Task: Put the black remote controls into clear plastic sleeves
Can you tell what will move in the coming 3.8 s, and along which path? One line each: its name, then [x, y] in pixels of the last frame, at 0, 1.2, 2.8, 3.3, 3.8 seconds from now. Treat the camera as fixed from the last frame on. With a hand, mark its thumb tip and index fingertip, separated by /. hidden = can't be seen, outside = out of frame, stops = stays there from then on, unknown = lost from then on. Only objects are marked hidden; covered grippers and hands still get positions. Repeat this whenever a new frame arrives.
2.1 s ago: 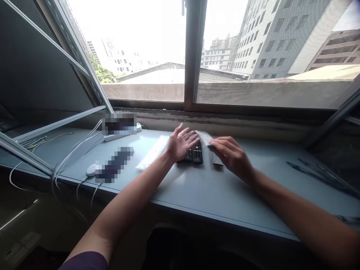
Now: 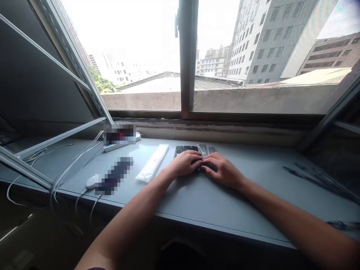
left hand: [202, 163]/[206, 161] [202, 164]/[206, 162] [202, 155]/[205, 154] unknown

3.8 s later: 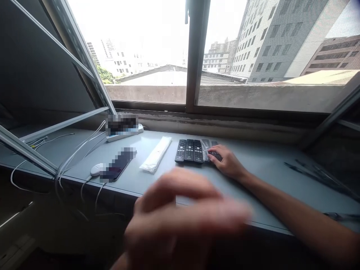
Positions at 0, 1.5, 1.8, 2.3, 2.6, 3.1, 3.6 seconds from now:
clear plastic sleeve: [156, 154] [162, 149] [163, 142] [204, 120] [197, 131] [192, 131] [194, 135]
right hand: [209, 155]/[207, 153] [211, 153]/[209, 152] [212, 151]/[210, 150] [205, 138]/[204, 133] [209, 143]/[210, 141] [215, 143]/[208, 139] [220, 140]/[214, 137]

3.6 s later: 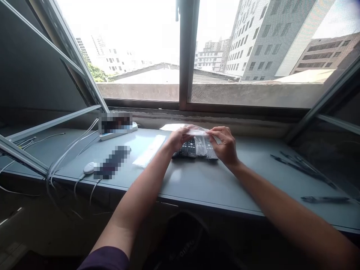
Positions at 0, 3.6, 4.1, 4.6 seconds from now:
clear plastic sleeve: [184, 130] [188, 143] [186, 141] [184, 142]

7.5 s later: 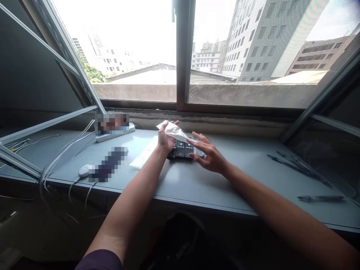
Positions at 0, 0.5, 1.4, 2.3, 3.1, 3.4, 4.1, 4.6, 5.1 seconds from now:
black remote control: [189, 149] [189, 149] [189, 149] [189, 149] [194, 139] [196, 139] [201, 127] [207, 130] [203, 134]
left hand: [168, 122]/[172, 121] [171, 123]/[174, 120] [179, 126]/[179, 124] [169, 122]/[170, 121] [164, 125]/[170, 125] stops
right hand: [190, 156]/[186, 139] [190, 158]/[184, 142] [189, 158]/[185, 139] [191, 163]/[185, 148] [199, 141]/[194, 137] [206, 133]/[200, 139] [200, 140]/[200, 133] [211, 132]/[206, 132] [207, 133]/[202, 132]

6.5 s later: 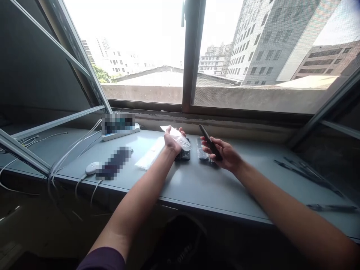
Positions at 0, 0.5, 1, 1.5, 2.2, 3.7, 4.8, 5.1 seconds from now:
clear plastic sleeve: [177, 137] [177, 136] [178, 137] [177, 134] [179, 134] [174, 132] [185, 123] [172, 124]
black remote control: [210, 143] [210, 139] [210, 140] [207, 146] [206, 140] [203, 145] [201, 150] [194, 146]
left hand: [171, 126]/[175, 128] [171, 126]/[176, 128] [173, 126]/[176, 128] [173, 122]/[175, 125] [168, 122]/[179, 125] [161, 126]/[172, 126] [199, 130]/[197, 127] [186, 125]/[182, 122]
right hand: [210, 137]/[204, 138] [212, 136]/[205, 136] [205, 146]/[207, 139] [203, 148]/[202, 143] [206, 139]/[203, 140] [204, 142]/[201, 144] [198, 149]/[197, 139] [196, 150]/[196, 153]

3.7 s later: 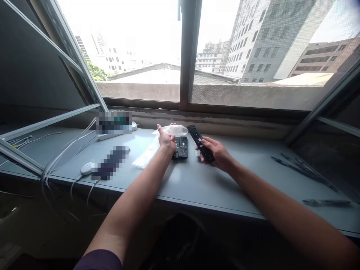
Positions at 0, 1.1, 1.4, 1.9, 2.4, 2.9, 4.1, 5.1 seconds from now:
clear plastic sleeve: [172, 130] [182, 121] [169, 122] [180, 122] [175, 124] [184, 119] [180, 127] [179, 133]
black remote control: [200, 143] [199, 148] [191, 144] [194, 142] [186, 140] [191, 139] [187, 142] [185, 143]
left hand: [158, 124]/[170, 124] [196, 128]/[194, 125] [183, 122]/[180, 120] [194, 125]/[193, 126] [180, 122]/[184, 122] [192, 123]/[192, 127] [185, 120]/[189, 124] [178, 119]/[182, 123]
right hand: [201, 140]/[198, 142] [195, 147]/[195, 137] [194, 148]/[194, 151] [194, 145]/[195, 149] [189, 151]/[191, 153] [190, 148]/[191, 150] [189, 151]/[190, 151] [187, 153]/[188, 152]

